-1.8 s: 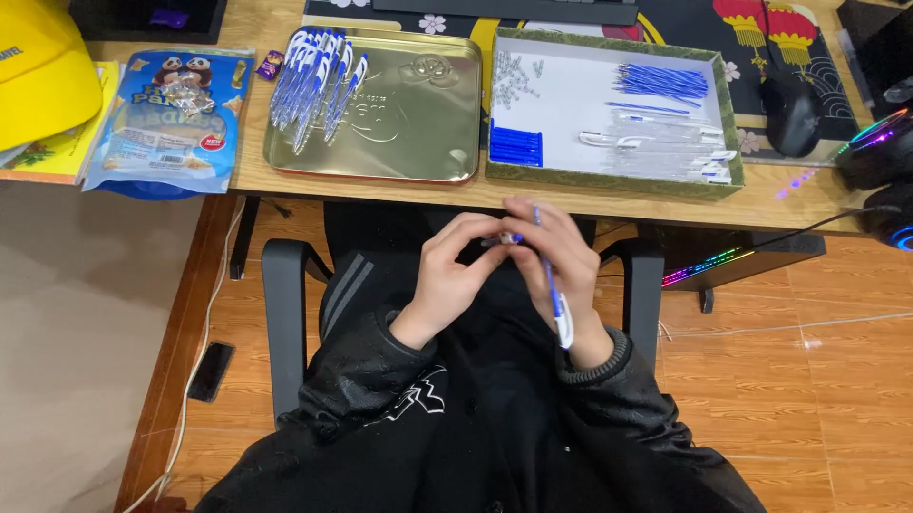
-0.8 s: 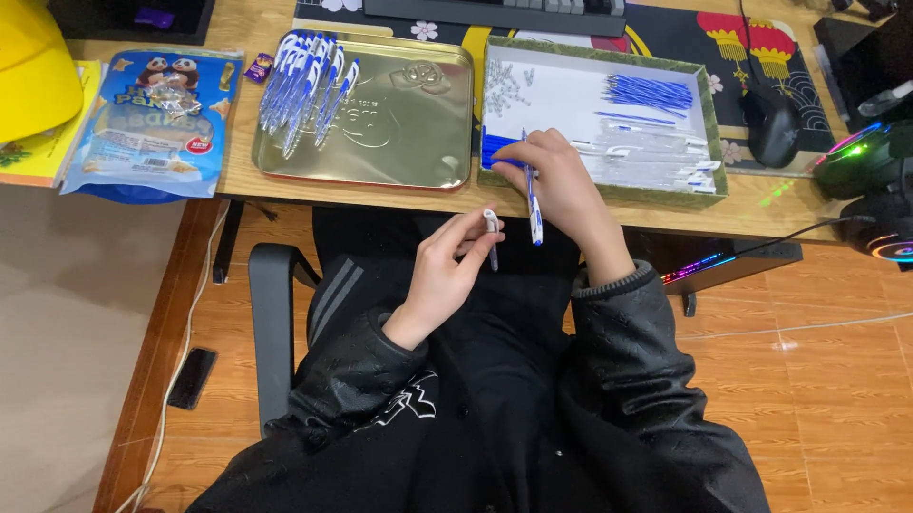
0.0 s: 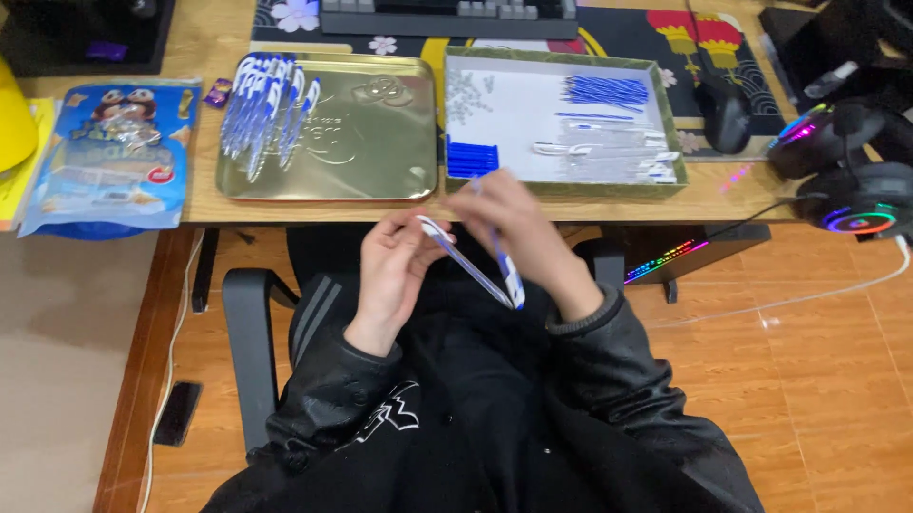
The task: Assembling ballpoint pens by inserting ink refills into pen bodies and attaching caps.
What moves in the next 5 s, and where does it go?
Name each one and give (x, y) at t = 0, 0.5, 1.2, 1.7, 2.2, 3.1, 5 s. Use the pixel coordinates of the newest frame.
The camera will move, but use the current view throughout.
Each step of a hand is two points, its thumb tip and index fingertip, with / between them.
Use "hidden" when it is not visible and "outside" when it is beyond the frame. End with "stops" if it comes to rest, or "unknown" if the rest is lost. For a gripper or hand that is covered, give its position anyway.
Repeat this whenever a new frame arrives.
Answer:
blue and white ballpoint pen: (499, 248) (486, 240) (551, 169) (510, 78) (476, 194) (635, 122) hidden
clear pen barrel with white clip: (464, 259) (443, 178) (510, 89) (458, 94) hidden hidden hidden
blue ink refill: hidden hidden (455, 181) (439, 169) (404, 181) (586, 114) hidden
left hand: (418, 222)/(425, 212) (438, 227)/(450, 223) (441, 227)/(454, 226) (429, 218)/(443, 214) (424, 218)/(435, 217) (429, 216)/(455, 226) (307, 123)/(300, 111)
right hand: (469, 212)/(454, 208) (442, 201)/(443, 191) (492, 129)/(477, 130) (470, 106)/(482, 117) (391, 190)/(381, 189) (614, 111)/(608, 108) unknown

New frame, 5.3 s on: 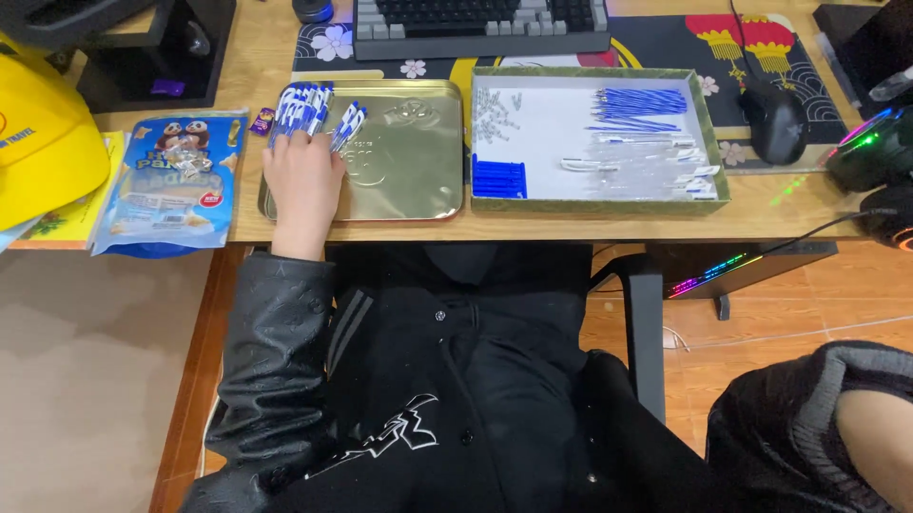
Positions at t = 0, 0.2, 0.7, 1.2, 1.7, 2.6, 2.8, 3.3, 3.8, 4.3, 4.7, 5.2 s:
blue and white ballpoint pen: hidden hidden (641, 345) (543, 310) (540, 319) (547, 320) (530, 323) (546, 318) (519, 180) (534, 155) (539, 159) (523, 294)
clear pen barrel with white clip: hidden hidden (447, 239) (501, 270) (461, 253) (467, 263) (483, 275) (491, 274) (487, 263) (488, 280) (507, 290) (486, 260)
blue pen push button: hidden hidden (480, 211) (455, 230) (431, 249) (446, 266) (483, 274) (497, 278) (486, 161) hidden hidden hidden
left hand: (332, 154)/(324, 145) (319, 152)/(316, 150) (436, 256)/(438, 239) (491, 274)/(507, 263) (450, 258)/(448, 247) (470, 268)/(462, 258) (488, 277)/(477, 268) (492, 277)/(493, 265) (489, 268)/(485, 257) (487, 266)/(485, 246) (479, 261)/(482, 249) (438, 236)/(448, 233)

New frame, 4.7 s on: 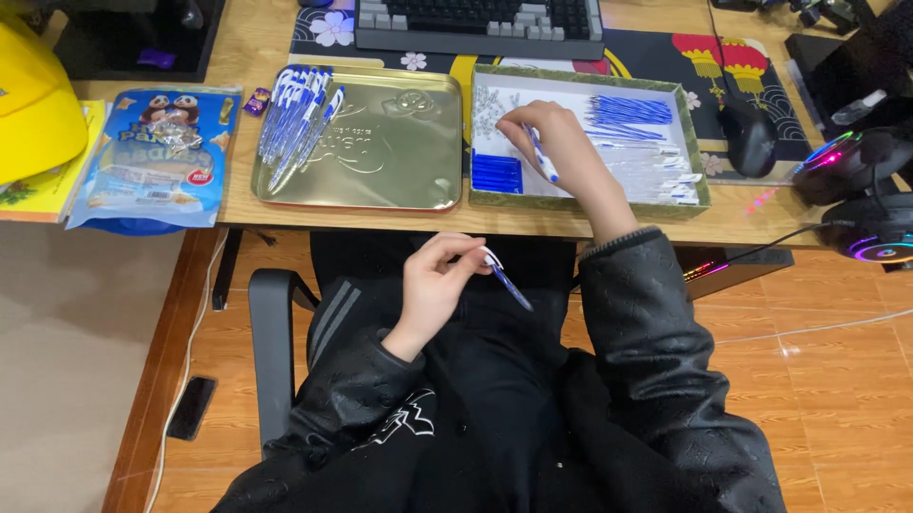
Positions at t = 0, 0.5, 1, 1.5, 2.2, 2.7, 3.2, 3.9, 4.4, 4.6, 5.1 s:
blue and white ballpoint pen: (542, 154) (524, 281) (583, 199) (567, 180) (535, 209) (579, 143) (679, 121) (722, 181) (665, 186) (553, 178) (521, 151)
clear pen barrel with white clip: (505, 279) (486, 250) (546, 112) (498, 126) hidden hidden hidden (654, 172) (528, 159) (528, 159) (505, 146)
blue ink refill: hidden hidden (483, 204) (477, 196) (442, 193) (579, 104) (627, 113) hidden hidden hidden hidden
left hand: (480, 250)/(483, 238) (438, 224)/(448, 222) (462, 238)/(472, 235) (459, 235)/(466, 231) (452, 230)/(460, 234) (448, 230)/(479, 227) (462, 233)/(484, 235) (469, 241)/(487, 244) stops
right hand: (500, 128)/(497, 132) (471, 248)/(461, 225) (503, 150)/(501, 139) (484, 152)/(481, 159) (464, 176)/(445, 169) (566, 112)/(564, 108) (652, 89)/(649, 104) (668, 160)/(679, 153) (648, 144)/(644, 141) (542, 150)/(544, 150) (521, 152)/(523, 150)

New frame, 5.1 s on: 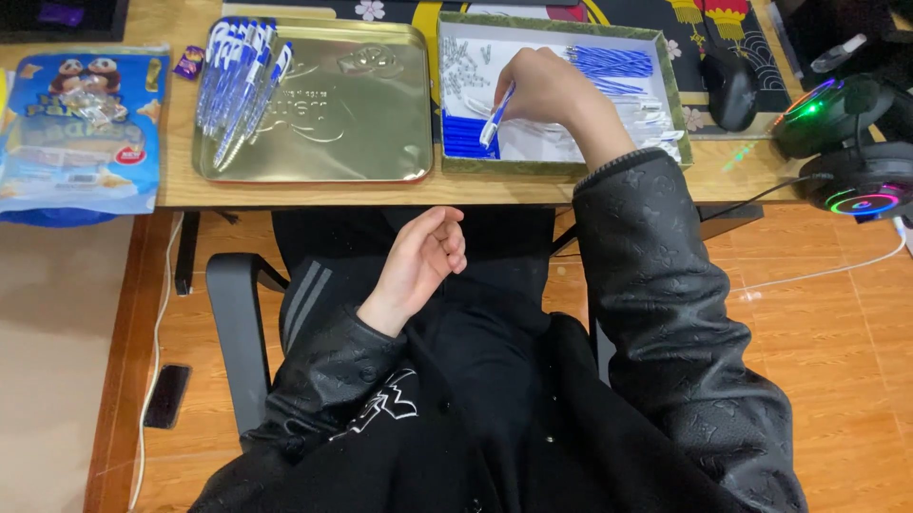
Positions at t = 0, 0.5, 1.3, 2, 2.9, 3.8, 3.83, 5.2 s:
blue and white ballpoint pen: (498, 114) (607, 103) (669, 121) (601, 164) (522, 272) (532, 292) (533, 292) (508, 191)
clear pen barrel with white clip: hidden hidden hidden hidden (480, 240) (454, 227) (455, 228) (479, 233)
blue pen push button: hidden hidden hidden hidden hidden (425, 224) (426, 224) (471, 144)
left hand: (444, 213)/(462, 219) (441, 212)/(458, 218) (304, 127)/(318, 129) (245, 103)/(251, 104) (475, 249)/(489, 229) (452, 229)/(443, 211) (453, 230)/(445, 212) (480, 241)/(482, 227)
right hand: (498, 116)/(500, 113) (593, 92)/(590, 91) (648, 103)/(641, 104) (573, 141)/(563, 135) (486, 230)/(478, 218) (477, 247)/(482, 236) (478, 246)/(482, 235) (475, 154)/(474, 148)

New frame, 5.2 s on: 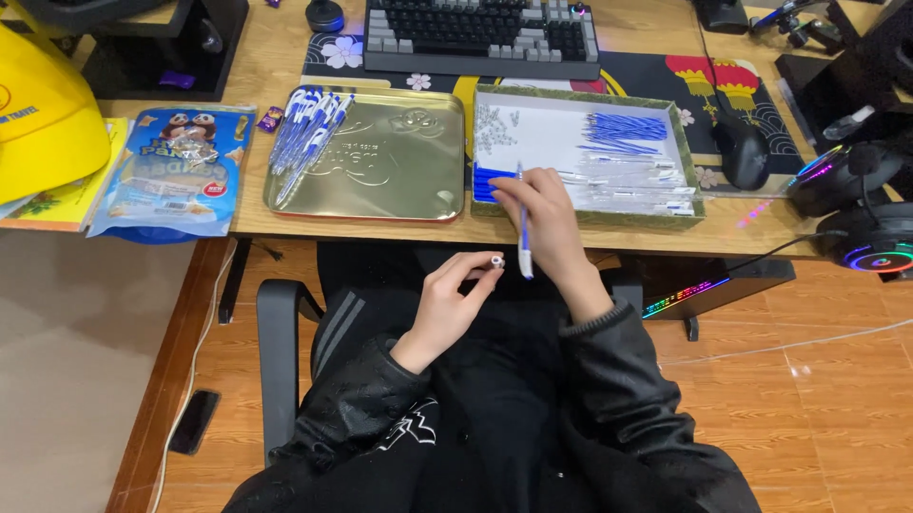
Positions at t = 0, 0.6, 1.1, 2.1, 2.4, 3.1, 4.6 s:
blue and white ballpoint pen: (524, 225) (512, 228) (521, 252) (680, 139) (672, 169) (609, 205) (601, 152)
clear pen barrel with white clip: (496, 262) (492, 273) (492, 285) (623, 87) (639, 163) hidden hidden
blue ink refill: hidden hidden hidden (479, 216) (484, 213) (485, 211) (591, 123)
left hand: (497, 270)/(499, 256) (491, 265)/(490, 240) (455, 247)/(458, 236) (460, 248)/(469, 248) (461, 246)/(473, 246) (461, 245)/(471, 244) (446, 238)/(467, 240)
right hand: (496, 192)/(495, 187) (485, 196)/(485, 196) (491, 220)/(479, 212) (612, 102)/(613, 97) (638, 159)/(640, 156) (554, 173)/(528, 162) (597, 129)/(594, 130)

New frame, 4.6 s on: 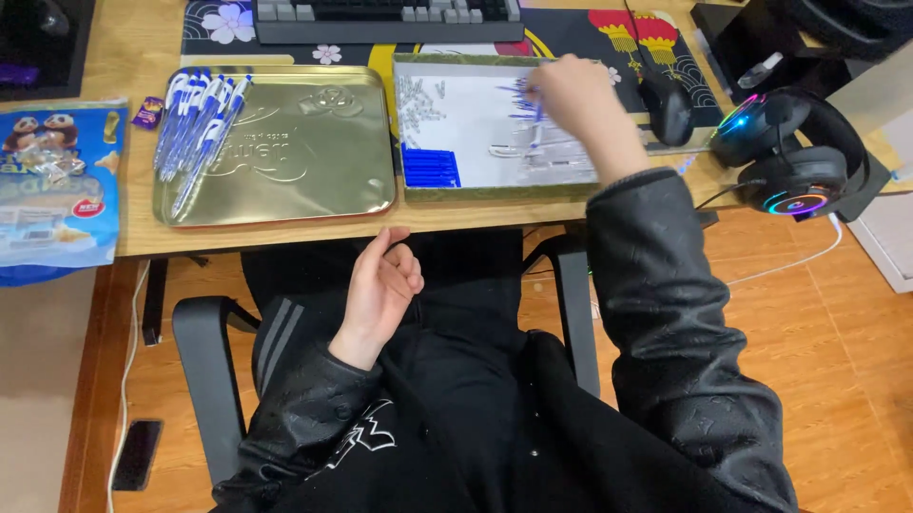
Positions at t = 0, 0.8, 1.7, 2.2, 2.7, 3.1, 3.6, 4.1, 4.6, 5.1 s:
blue and white ballpoint pen: (538, 121) (577, 112) (524, 166) (498, 215) (484, 280) (528, 299) (509, 296) (492, 307) (483, 304) (516, 277)
blue ink refill: (525, 91) (546, 94) hidden hidden hidden hidden hidden hidden hidden hidden
clear pen barrel with white clip: hidden hidden hidden (424, 203) (433, 267) (425, 250) (411, 250) (410, 253) (426, 260) (438, 256)
blue pen push button: hidden hidden hidden (475, 169) (440, 233) (425, 235) (374, 249) (384, 254) (409, 262) (468, 231)
left hand: (386, 232)/(410, 231) (390, 233)/(412, 238) (233, 155)/(211, 141) (369, 237)/(383, 214) (439, 269)/(444, 248) (423, 260)/(440, 243) (424, 255)/(409, 238) (413, 255)/(415, 240) (430, 262)/(420, 258) (444, 261)/(445, 252)
right hand: (532, 97)/(528, 98) (583, 94)/(558, 98) (488, 141)/(477, 138) (456, 186)/(447, 168) (442, 254)/(435, 244) (493, 241)/(453, 226) (457, 259)/(453, 247) (435, 268)/(434, 259) (446, 261)/(435, 249) (455, 230)/(451, 226)

